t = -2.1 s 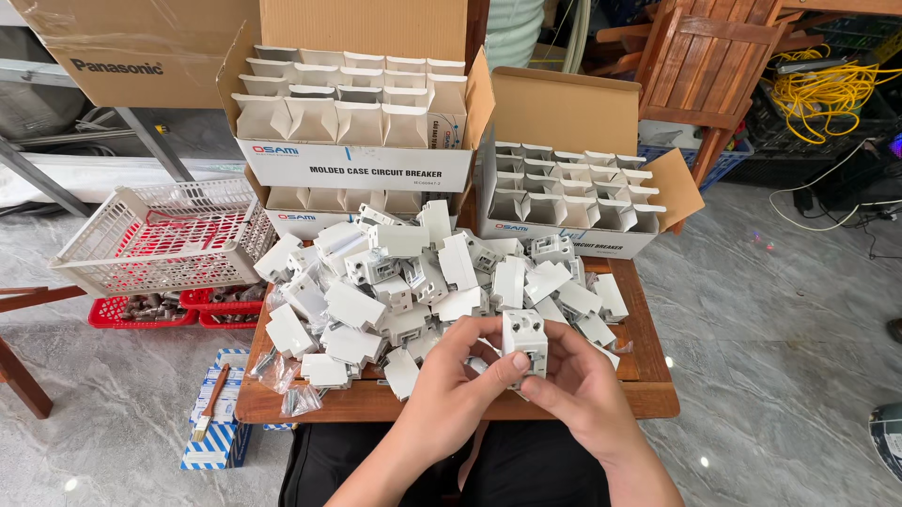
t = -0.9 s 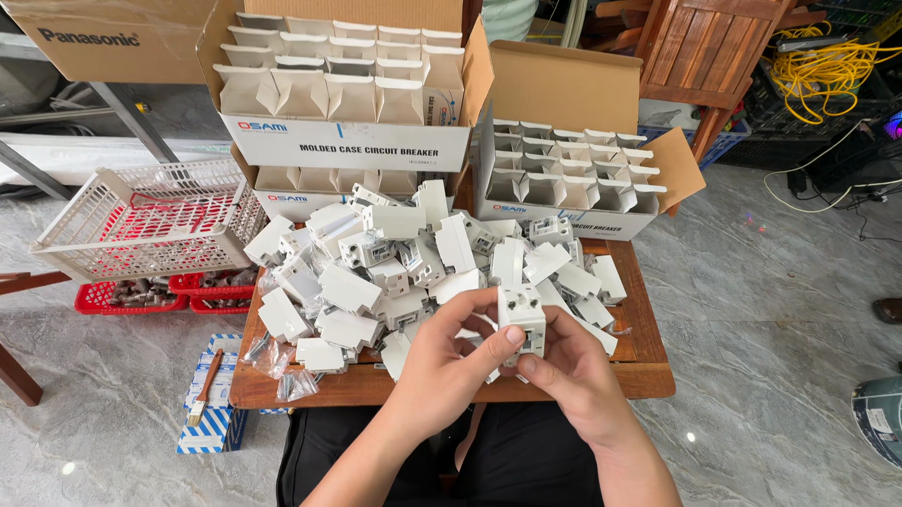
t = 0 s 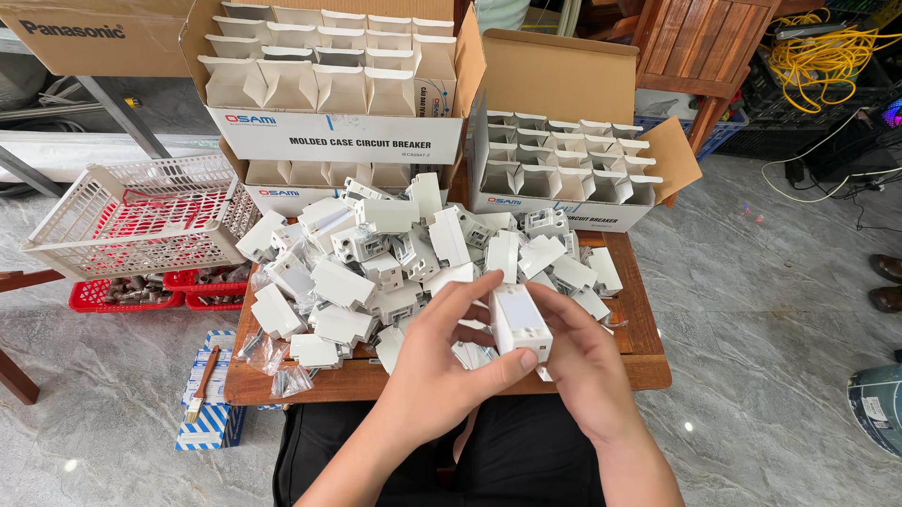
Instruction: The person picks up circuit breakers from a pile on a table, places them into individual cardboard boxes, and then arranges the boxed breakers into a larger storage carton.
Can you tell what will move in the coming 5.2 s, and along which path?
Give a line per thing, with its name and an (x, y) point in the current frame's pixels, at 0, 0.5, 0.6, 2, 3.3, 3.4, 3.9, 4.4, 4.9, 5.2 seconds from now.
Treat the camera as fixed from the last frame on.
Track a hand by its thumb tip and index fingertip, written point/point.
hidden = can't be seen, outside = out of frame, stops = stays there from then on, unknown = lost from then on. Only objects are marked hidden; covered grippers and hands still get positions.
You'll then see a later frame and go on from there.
white circuit breaker: (520, 323) (519, 320) (516, 318) (523, 312) (520, 326) (518, 321) (506, 308) (519, 316) (518, 318) (504, 309)
left hand: (531, 356)/(507, 278) (514, 339)/(502, 272) (516, 330)/(514, 282) (524, 349)/(498, 256) (524, 362)/(511, 294) (522, 356)/(516, 293) (512, 345)/(500, 291) (514, 357)/(501, 297) (525, 361)/(517, 282) (519, 359)/(490, 287)
right hand: (539, 353)/(528, 288) (517, 355)/(515, 293) (514, 349)/(518, 280) (517, 359)/(528, 266) (520, 357)/(527, 289) (521, 358)/(538, 281) (530, 342)/(521, 284) (544, 341)/(543, 283) (528, 345)/(524, 277) (518, 356)/(522, 294)

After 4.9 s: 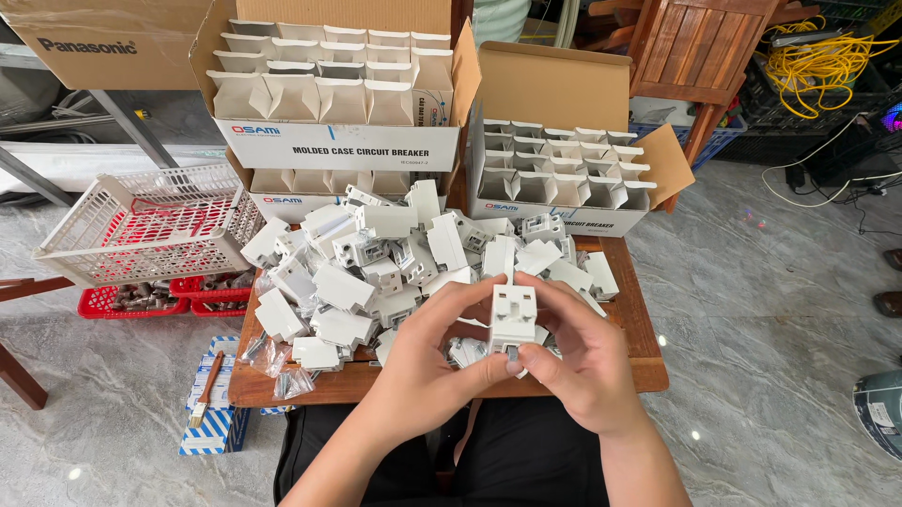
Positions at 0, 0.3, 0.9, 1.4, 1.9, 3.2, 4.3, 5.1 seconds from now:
white circuit breaker: (512, 320) (499, 310) (498, 316) (510, 317) (507, 307) (482, 324) (426, 302) (496, 348)
small white printed cardboard box: (389, 104) (389, 104) (389, 104) (389, 104) (389, 104) (389, 104) (383, 77) (475, 303)
left hand: (518, 360)/(510, 284) (513, 359)/(486, 290) (506, 351)/(485, 287) (503, 354)/(496, 304) (501, 344)/(482, 297) (490, 342)/(485, 315) (438, 324)/(427, 290) (504, 375)/(502, 327)
right hand: (522, 345)/(518, 280) (513, 357)/(517, 296) (506, 361)/(520, 293) (510, 351)/(514, 295) (541, 333)/(532, 276) (508, 165)/(511, 165) (407, 26)/(406, 43) (517, 284)/(506, 269)

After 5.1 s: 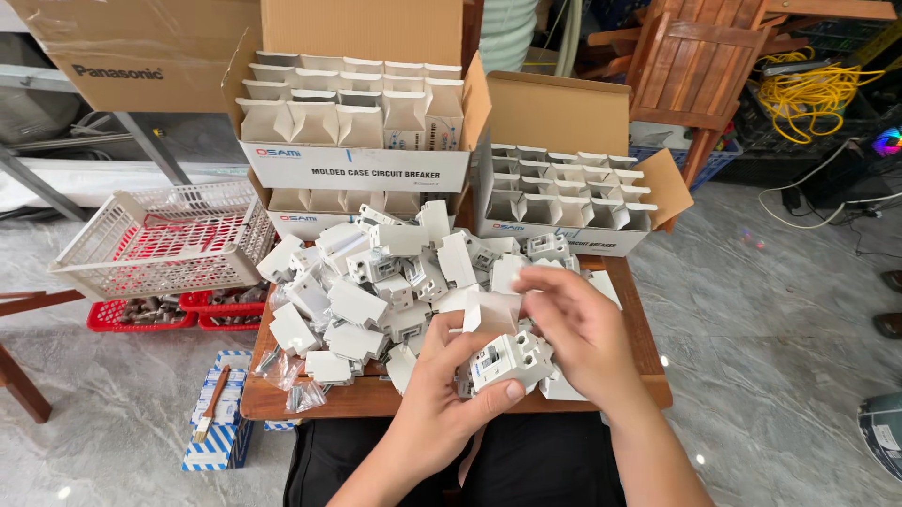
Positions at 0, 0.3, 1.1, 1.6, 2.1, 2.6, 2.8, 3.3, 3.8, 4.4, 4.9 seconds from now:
white circuit breaker: (510, 362) (501, 377) (534, 356) (541, 352) (520, 365) (496, 382) (490, 376) (499, 373) (462, 387) (498, 394) (522, 405)
small white printed cardboard box: (489, 318) (482, 335) (484, 390) (484, 386) (492, 389) (488, 384) (484, 379) (488, 377) (456, 389) (493, 398) (514, 403)
small plastic bag of screws: hidden hidden hidden hidden hidden hidden hidden hidden (622, 346) (632, 332) (530, 398)
left hand: (519, 388)/(515, 342) (512, 395)/(510, 350) (507, 413)/(502, 328) (493, 414)/(496, 326) (491, 417)/(498, 332) (504, 404)/(483, 334) (504, 391)/(452, 327) (513, 381)/(460, 347) (491, 407)/(421, 350) (520, 420)/(465, 357) (523, 413)/(496, 369)
right hand: (529, 301)/(518, 287) (522, 402)/(509, 344) (560, 371)/(551, 334) (555, 357)/(550, 325) (537, 380)/(544, 340) (512, 402)/(503, 381) (510, 397)/(500, 365) (508, 400)/(512, 359) (625, 357)/(615, 333) (636, 335)/(628, 328) (543, 405)/(542, 401)

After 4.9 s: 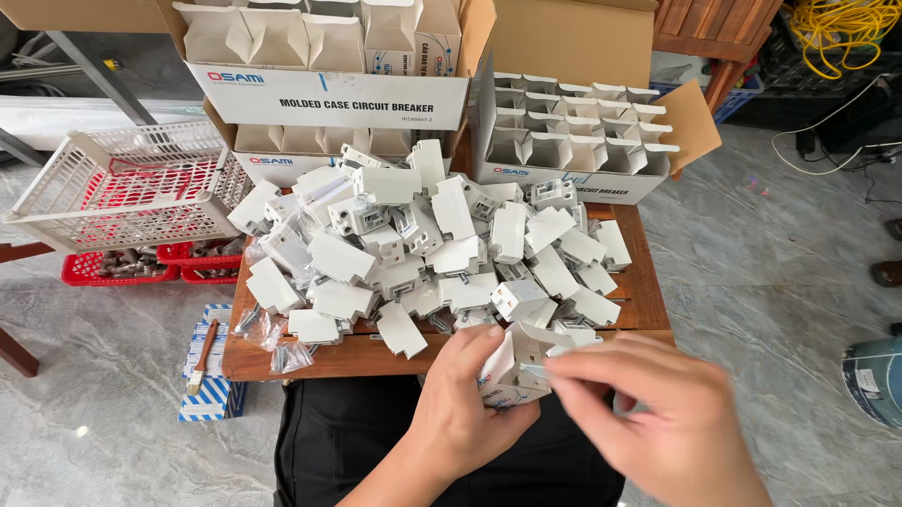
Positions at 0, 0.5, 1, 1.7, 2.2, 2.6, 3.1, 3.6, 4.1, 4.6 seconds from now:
small white printed cardboard box: (516, 370) (513, 379) (511, 381) (517, 378) (504, 374) (509, 366) (490, 224) (445, 28) (439, 47) (442, 57)
left hand: (524, 379)/(497, 335) (545, 396)/(501, 355) (546, 397)/(503, 360) (535, 397)/(506, 369) (534, 381)/(493, 329) (539, 374)/(496, 323) (526, 285)/(445, 198) (450, 261)/(432, 230) (442, 253)/(428, 230) (444, 258)/(434, 239)
right hand: (550, 376)/(550, 373) (516, 399)/(506, 393) (537, 413)/(506, 396) (583, 399)/(571, 383) (524, 373)/(521, 357) (528, 384)/(520, 363) (507, 253)/(485, 172) (451, 32)/outside (459, 39)/(432, 14) (407, 22)/outside

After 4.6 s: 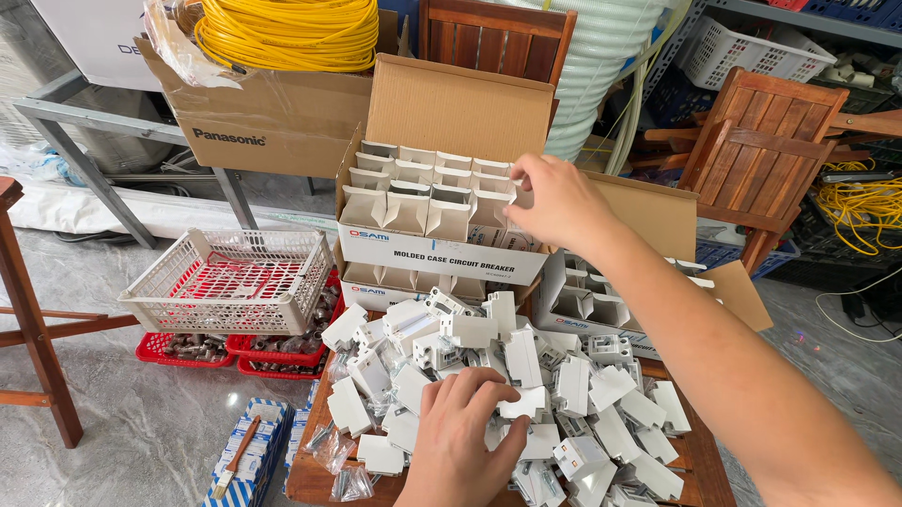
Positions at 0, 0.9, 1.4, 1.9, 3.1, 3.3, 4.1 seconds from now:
small white printed cardboard box: (490, 214) (587, 316) (692, 368) (747, 466) outside stops
white circuit breaker: (610, 386) (610, 386) (610, 386) (610, 386) (645, 409) (611, 453) (578, 451)
left hand: (520, 417)/(514, 399) (536, 440)/(526, 422) (574, 465)/(550, 409) outside outside (605, 481)/(594, 432) (604, 484)/(587, 423)
right hand: (504, 212)/(513, 182) (615, 280)/(595, 274) (691, 327)/(674, 328) (763, 456)/(731, 445) (638, 452)/(651, 378) outside/(605, 409) (595, 482)/(595, 412)

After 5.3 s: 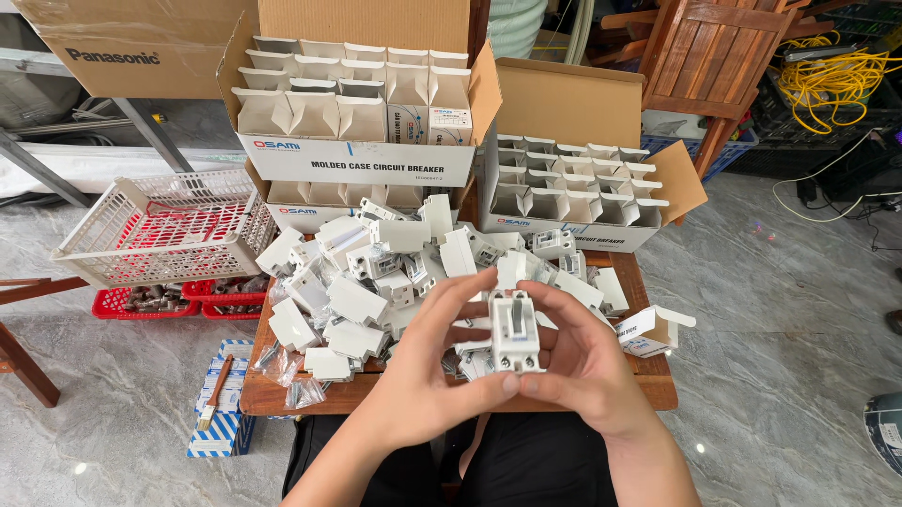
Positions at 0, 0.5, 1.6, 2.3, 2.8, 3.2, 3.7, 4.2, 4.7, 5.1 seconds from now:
white circuit breaker: (514, 332) (515, 334) (511, 337) (503, 334) (512, 312) (515, 321) (514, 312) (516, 315) (504, 335) (507, 342)
left hand: (516, 377)/(500, 275) (528, 390)/(498, 273) (513, 354)/(506, 302) (508, 350)/(504, 301) (518, 343)/(486, 257) (512, 339)/(514, 298) (471, 313)/(482, 261) (514, 347)/(503, 278) (515, 383)/(502, 296) (511, 392)/(508, 306)
right hand: (519, 380)/(521, 288) (522, 366)/(515, 304) (507, 390)/(511, 282) (509, 357)/(511, 307) (523, 338)/(522, 277) (563, 322)/(512, 291) (532, 340)/(528, 286) (520, 348)/(520, 297) (531, 362)/(523, 304) (505, 375)/(511, 344)

